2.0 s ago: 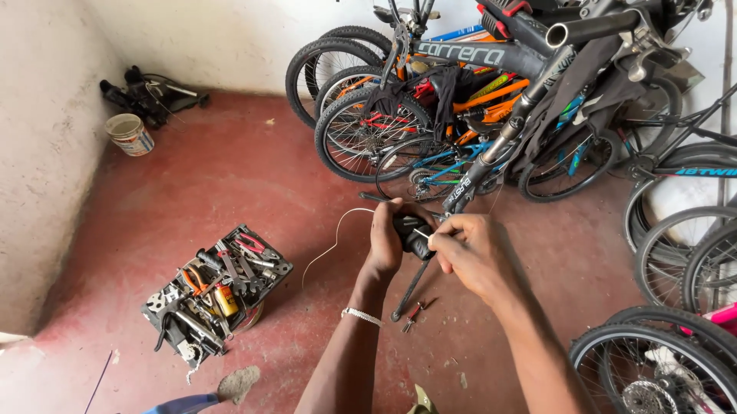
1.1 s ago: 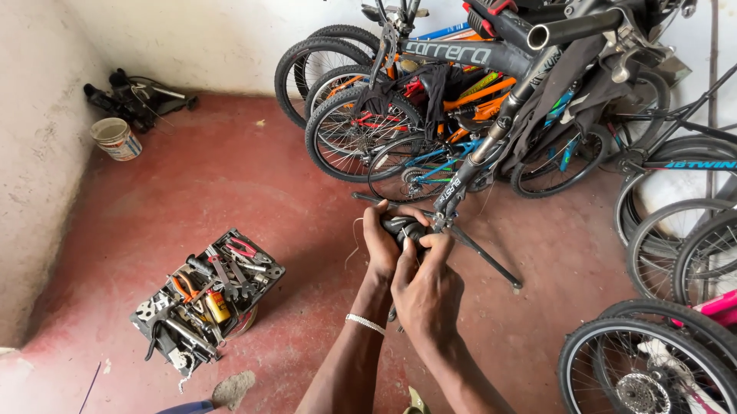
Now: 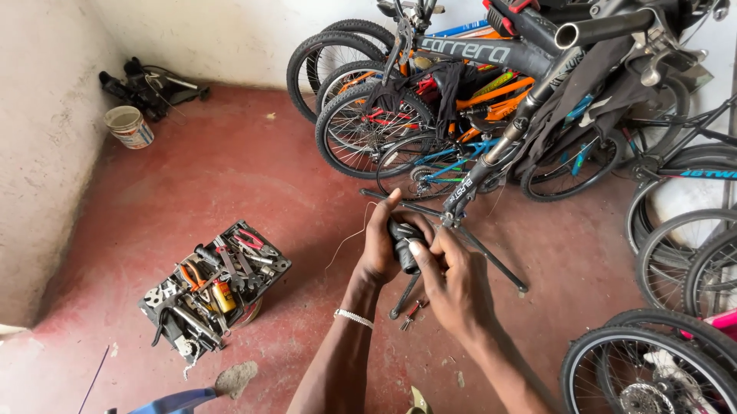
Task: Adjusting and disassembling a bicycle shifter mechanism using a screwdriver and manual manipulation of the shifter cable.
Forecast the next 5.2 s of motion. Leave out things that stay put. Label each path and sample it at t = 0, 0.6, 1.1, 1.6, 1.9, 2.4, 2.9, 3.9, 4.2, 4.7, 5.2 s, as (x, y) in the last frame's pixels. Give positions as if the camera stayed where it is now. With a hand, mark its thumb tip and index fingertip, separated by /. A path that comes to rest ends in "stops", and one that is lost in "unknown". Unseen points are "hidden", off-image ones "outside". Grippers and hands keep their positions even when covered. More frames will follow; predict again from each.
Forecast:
black twist shifter with cable: (407, 244) (415, 238) (402, 238) (405, 233) (393, 229) (389, 217) (383, 217) (397, 230) (412, 242) (407, 250) (404, 252)
small red-handled screwdriver: (410, 243) (412, 247) (414, 242) (418, 238) (412, 244) (388, 233) (383, 231) (401, 231) (421, 242) (412, 251) (408, 238)
left hand: (394, 190)/(433, 238) (368, 194)/(432, 229) (343, 192)/(434, 225) (365, 188)/(430, 215) (342, 191)/(407, 214) (342, 183)/(406, 208) (352, 192)/(402, 210) (387, 189)/(397, 215) (416, 202)/(418, 247) (407, 213)/(405, 253) (403, 214)/(399, 233)
right hand: (418, 244)/(429, 265) (411, 265)/(427, 250) (418, 248)/(417, 249) (427, 249)/(420, 249) (426, 252)/(408, 245) (394, 245)/(385, 234) (388, 243)/(380, 236) (411, 239)/(401, 242) (432, 241)/(419, 240) (418, 254)/(415, 245) (411, 258)/(406, 264)

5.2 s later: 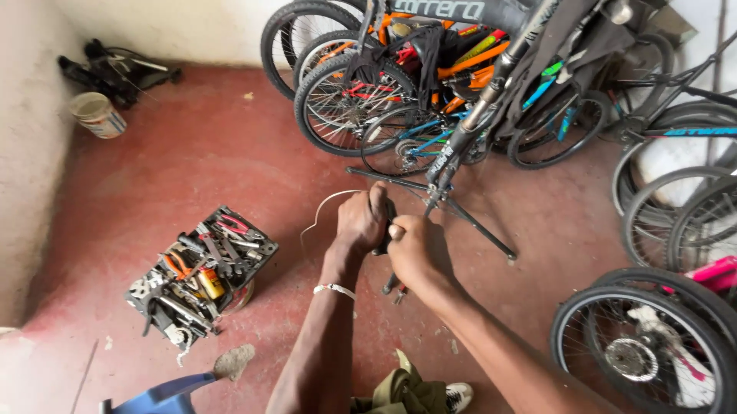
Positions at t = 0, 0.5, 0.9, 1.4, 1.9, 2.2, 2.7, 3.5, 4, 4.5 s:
black twist shifter with cable: (386, 225) (377, 190) (375, 185) (376, 181) (374, 190) (376, 190) (371, 192) (365, 206) (367, 209) (362, 216)
small red-handled screwdriver: (388, 211) (381, 195) (387, 198) (383, 191) (372, 203) (370, 203) (367, 208) (365, 205) hidden hidden
left hand: (383, 186)/(380, 207) (356, 150)/(392, 178) (327, 154)/(397, 167) (319, 153)/(391, 159) (312, 159)/(385, 172) (327, 160)/(384, 175) (333, 162)/(376, 187) (353, 170)/(378, 186) (360, 182)/(372, 193) (359, 186)/(365, 204)
right hand: (392, 231)/(388, 237) (384, 200)/(381, 214) (390, 198)/(376, 204) (389, 201)/(376, 201) (378, 216)/(367, 217) (376, 214)/(364, 216) (371, 213)/(371, 212) (368, 208)/(375, 203) (373, 217)/(375, 205) (364, 225)/(365, 220)

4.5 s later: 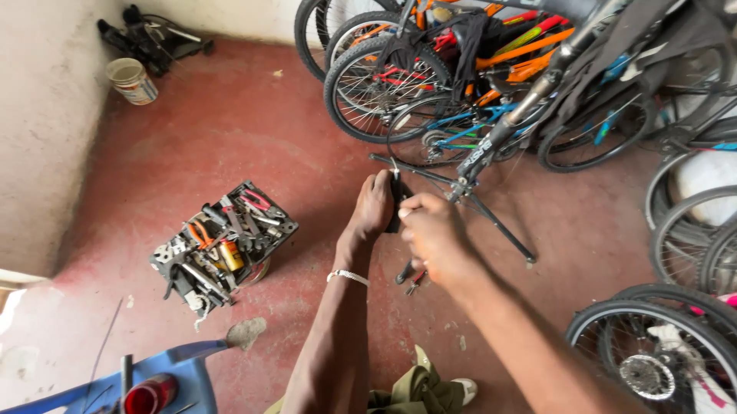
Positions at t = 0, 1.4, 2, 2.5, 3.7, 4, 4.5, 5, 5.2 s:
black twist shifter with cable: (396, 202) (401, 163) (423, 164) (417, 165) (413, 178) (421, 182) (409, 168) (406, 173) (406, 175)
small red-handled screwdriver: hidden (447, 177) (463, 168) (468, 174) (458, 167) (462, 186) (439, 166) (433, 188) (444, 192)
left hand: (397, 172)/(400, 191) (362, 108)/(416, 133) (389, 112)/(438, 157) (416, 128)/(423, 156) (395, 125)/(445, 169) (389, 127)/(436, 162) (386, 131)/(422, 145) (401, 141)/(411, 168) (401, 148)/(409, 166)
right hand: (402, 212)/(403, 207) (424, 167)/(429, 165) (416, 185)/(438, 150) (408, 187)/(439, 162) (472, 180)/(451, 179) (416, 196)/(428, 168) (441, 175)/(421, 174) (439, 203)/(427, 180) (445, 201)/(436, 177)

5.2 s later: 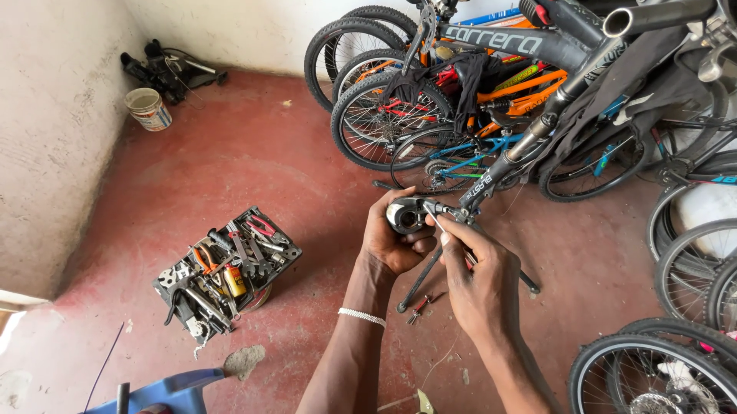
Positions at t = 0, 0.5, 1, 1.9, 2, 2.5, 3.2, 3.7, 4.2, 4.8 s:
black twist shifter with cable: (410, 215) (407, 216) (404, 218) (398, 218) (398, 217) (399, 222) (403, 223) (394, 214) stops
left hand: (405, 188)/(414, 206) (408, 189)/(410, 212) (400, 179)/(426, 203) (399, 186)/(413, 205) (398, 187)/(413, 206) (400, 191)/(416, 206) (410, 197)/(418, 219) (393, 183)/(397, 206) stops
right hand: (448, 244)/(439, 220) (440, 249)/(431, 226) (443, 247)/(437, 243) (448, 236)/(452, 221) (448, 233)/(452, 213) (433, 220)/(446, 232) (430, 226)/(435, 217) (446, 241)/(450, 226) (440, 244)/(446, 230) (438, 245)/(444, 230)

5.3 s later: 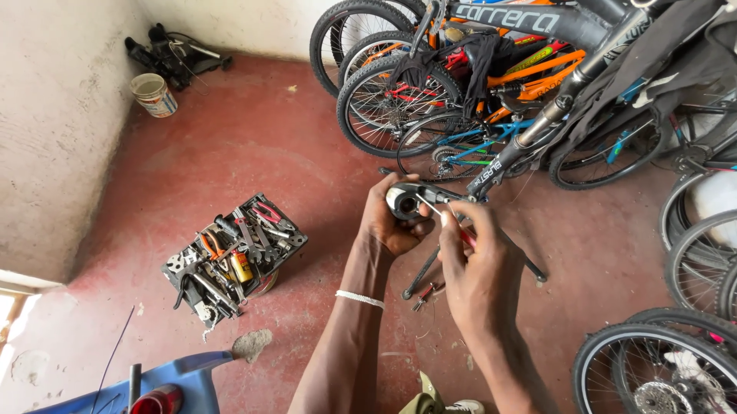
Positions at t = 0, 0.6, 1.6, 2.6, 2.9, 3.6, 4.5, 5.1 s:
black twist shifter with cable: (407, 200) (401, 197) (416, 206) (424, 210) (430, 213) (432, 221) (413, 195) (410, 197)
small red-handled screwdriver: (450, 223) (425, 222) (430, 210) (437, 214) (443, 222) (449, 227) (430, 229) (422, 219)
left hand: (403, 174)/(417, 174) (381, 151)/(424, 175) (424, 176)/(436, 190) (423, 181)/(434, 192) (432, 177)/(441, 195) (447, 190)/(457, 198) (369, 169)/(429, 174) (370, 158)/(422, 181)
right hand: (446, 226)/(451, 211) (422, 225)/(412, 208) (432, 206)/(418, 224) (439, 221)/(446, 259) (446, 228)/(443, 273) (458, 238)/(452, 238) (433, 243)/(419, 230) (425, 233)/(416, 220)

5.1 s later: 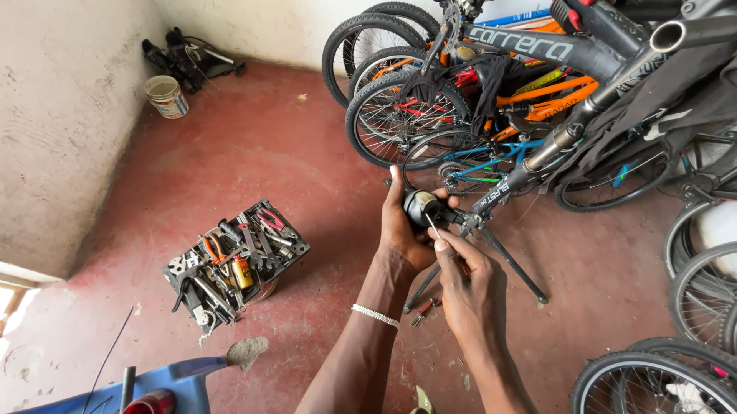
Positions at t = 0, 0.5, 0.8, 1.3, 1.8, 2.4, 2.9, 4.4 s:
black twist shifter with cable: (425, 209) (427, 213) (429, 215) (443, 212) (440, 210) (431, 206) (437, 208) (432, 229)
small red-handled screwdriver: (438, 233) (436, 235) (434, 233) (451, 228) (454, 223) (446, 223) (444, 225) (432, 240)
left hand: (386, 168)/(438, 194) (394, 173)/(440, 198) (414, 176)/(446, 201) (431, 190)/(462, 199) (399, 171)/(443, 192) (405, 171)/(442, 190) (421, 176)/(452, 193) (451, 178)/(443, 207)
right hand: (440, 248)/(431, 234) (441, 250)/(432, 237) (437, 247)/(424, 239) (448, 240)/(436, 238) (450, 235)/(441, 235) (444, 236)/(437, 228) (444, 238)/(438, 234) (436, 237)/(444, 220)

